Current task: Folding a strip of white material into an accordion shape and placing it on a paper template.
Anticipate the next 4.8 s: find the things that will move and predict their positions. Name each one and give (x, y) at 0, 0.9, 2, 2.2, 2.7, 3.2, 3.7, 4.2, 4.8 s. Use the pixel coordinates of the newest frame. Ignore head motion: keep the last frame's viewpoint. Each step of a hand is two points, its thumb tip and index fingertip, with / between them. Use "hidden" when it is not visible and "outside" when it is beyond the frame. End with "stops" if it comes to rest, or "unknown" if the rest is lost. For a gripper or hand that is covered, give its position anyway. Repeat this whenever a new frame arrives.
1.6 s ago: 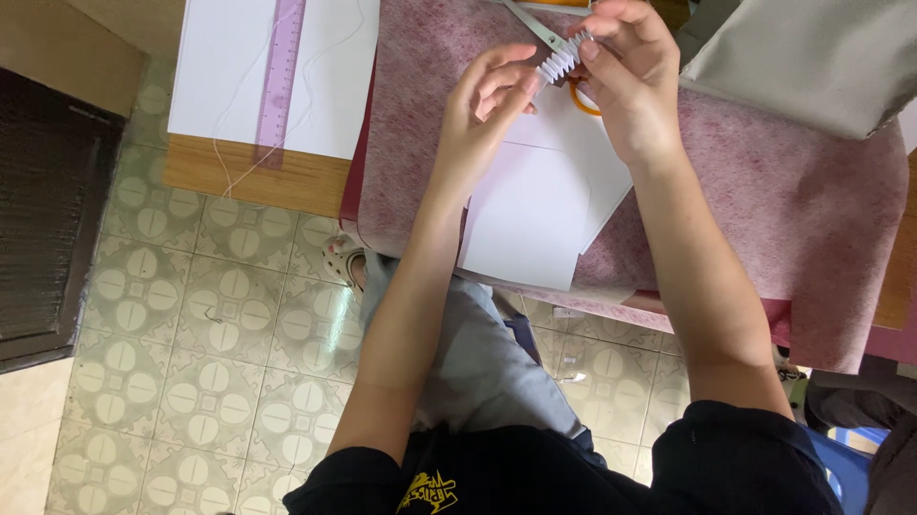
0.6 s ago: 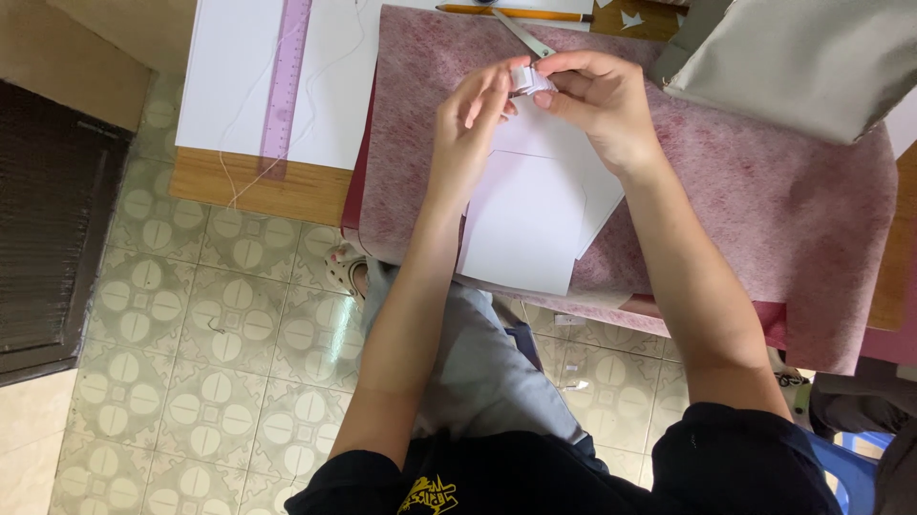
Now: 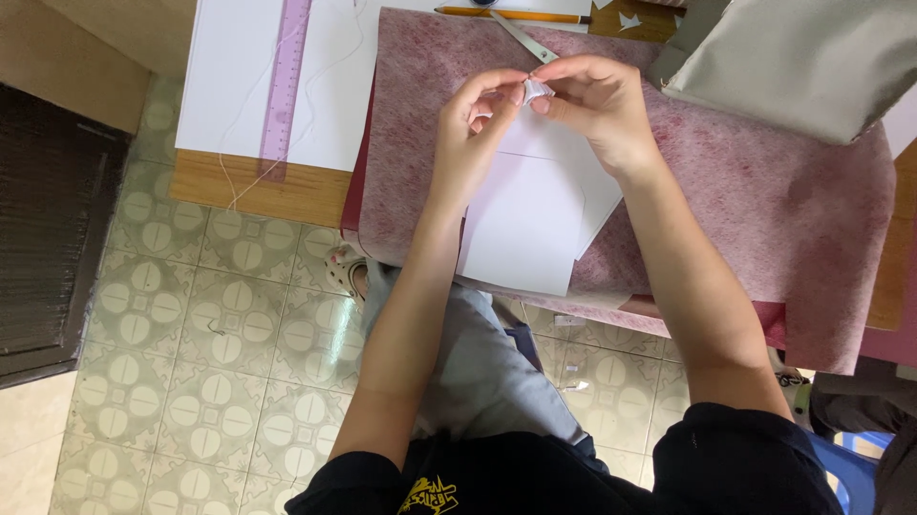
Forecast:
white accordion-folded paper strip: (536, 90) (534, 79) (536, 87) (538, 89) (534, 89) (532, 92) (532, 85) (530, 83) (521, 76)
left hand: (522, 91)/(526, 81) (534, 101)/(528, 67) (537, 107)/(522, 94) (541, 103)/(530, 89) (534, 95)/(530, 86) (518, 87)/(517, 82) (525, 88)/(524, 73) (537, 96)/(536, 74) (515, 83)/(519, 53)
right hand: (533, 105)/(540, 77) (546, 88)/(544, 52) (550, 82)/(538, 70) (551, 80)/(548, 77) (548, 85)/(549, 84) (531, 108)/(532, 77) (534, 96)/(531, 76) (547, 79)/(530, 94) (530, 100)/(523, 74)

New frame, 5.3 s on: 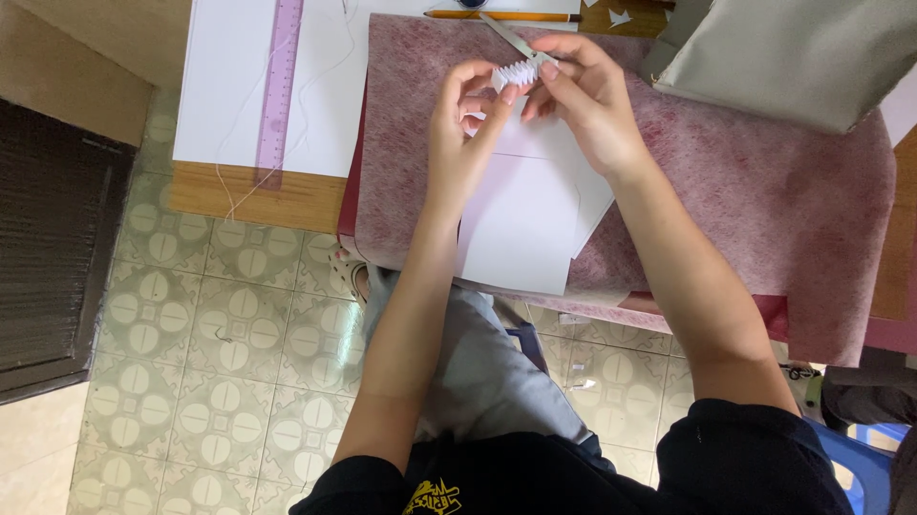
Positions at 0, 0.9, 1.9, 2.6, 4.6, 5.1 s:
white accordion-folded paper strip: (521, 73) (534, 74) (521, 73) (526, 84) (522, 96) (520, 96)
left hand: (511, 91)/(495, 71) (515, 96)/(509, 75) (510, 97)/(497, 67) (515, 101)/(503, 73) (520, 108)/(514, 94) (517, 109)/(511, 86)
right hand: (544, 68)/(535, 46) (550, 65)/(549, 45) (559, 61)/(553, 43) (545, 88)/(544, 51) unknown

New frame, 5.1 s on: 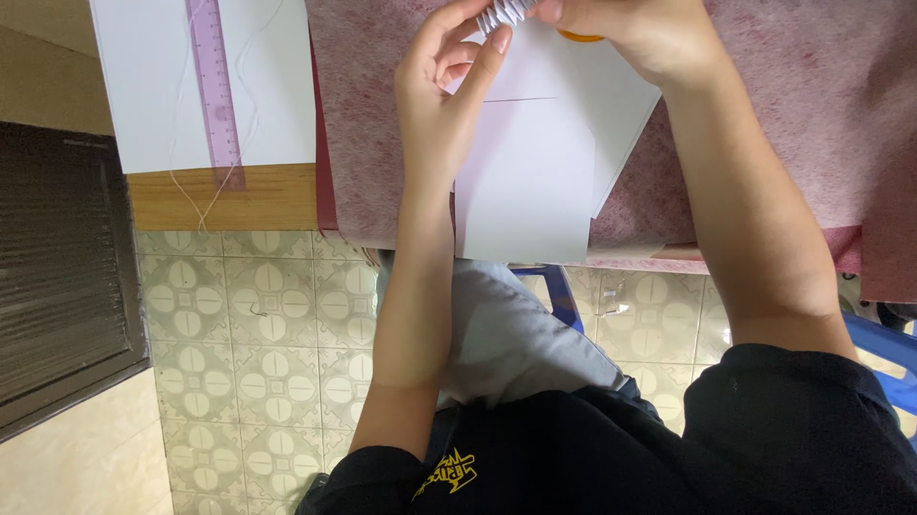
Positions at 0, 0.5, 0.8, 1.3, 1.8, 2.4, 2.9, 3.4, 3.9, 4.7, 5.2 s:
white accordion-folded paper strip: (504, 13) (520, 6) (518, 6) (532, 23) (530, 23) (518, 8) (501, 17) (497, 14) (491, 17) (508, 14) (505, 13)
left hand: (503, 36)/(490, 2) (500, 33)/outside (491, 30)/(496, 2) (541, 66)/(515, 4) (518, 45)/(500, 6) (472, 28)/outside (463, 24)/outside (450, 21)/outside (462, 22)/outside (501, 34)/outside (501, 33)/outside
right hand: (537, 10)/(604, 16) outside outside/(558, 4) outside/(569, 5) outside/(520, 8) outside (536, 3)/outside outside (523, 28)/(520, 11) (517, 33)/outside (514, 30)/outside

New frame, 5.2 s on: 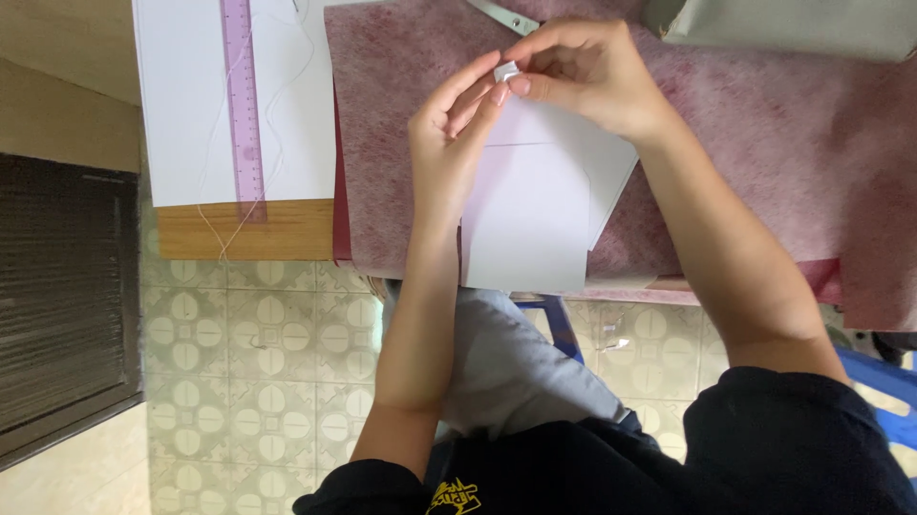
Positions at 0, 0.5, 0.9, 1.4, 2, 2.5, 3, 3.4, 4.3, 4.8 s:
white accordion-folded paper strip: (506, 72) (532, 29) (530, 30) (500, 21) (531, 25) (544, 26) (545, 27) (545, 23) (539, 34) (547, 17)
white paper template with rounded top: (524, 217) (524, 217) (524, 217) (526, 247) (475, 153) stops
left hand: (503, 88)/(496, 53) (534, 36)/outside (523, 33)/outside (489, 25)/outside (516, 28)/outside (539, 39)/(535, 5) (539, 45)/outside (546, 34)/outside (522, 34)/(518, 17) (506, 34)/outside
right hand: (514, 85)/(507, 55) (542, 30)/(539, 27) (540, 46)/(534, 21) (535, 151)/(532, 110) outside/(550, 11) (544, 46)/(545, 8) (543, 50)/(548, 7) (550, 42)/(557, 3) (545, 46)/(531, 10) (556, 31)/outside

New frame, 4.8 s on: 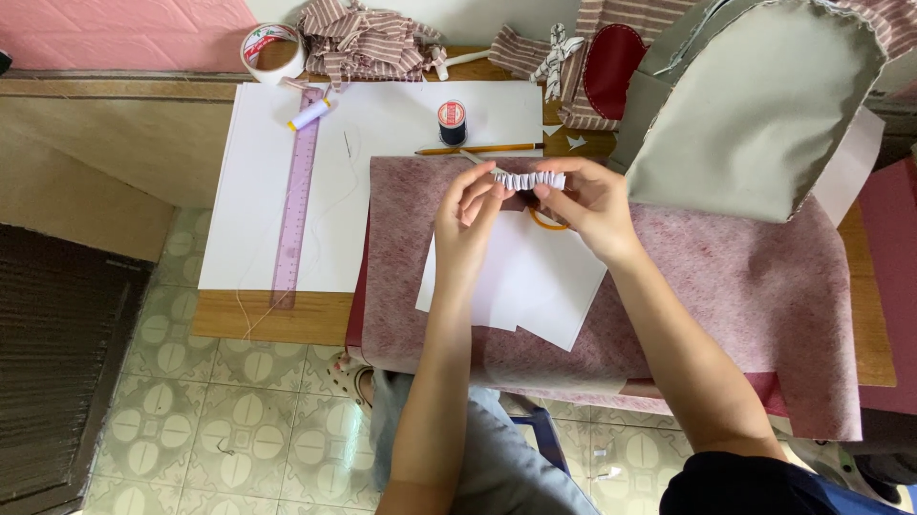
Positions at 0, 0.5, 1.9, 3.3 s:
white accordion-folded paper strip: (529, 180) (509, 177) (519, 179) (525, 200)
left hand: (500, 189)/(492, 165) (477, 183)/(472, 160) (507, 194)/(495, 171) (522, 194)/(530, 207)
right hand: (535, 189)/(536, 165) (549, 175)/(545, 163) (543, 178)/(536, 163) (518, 207)/(514, 191)

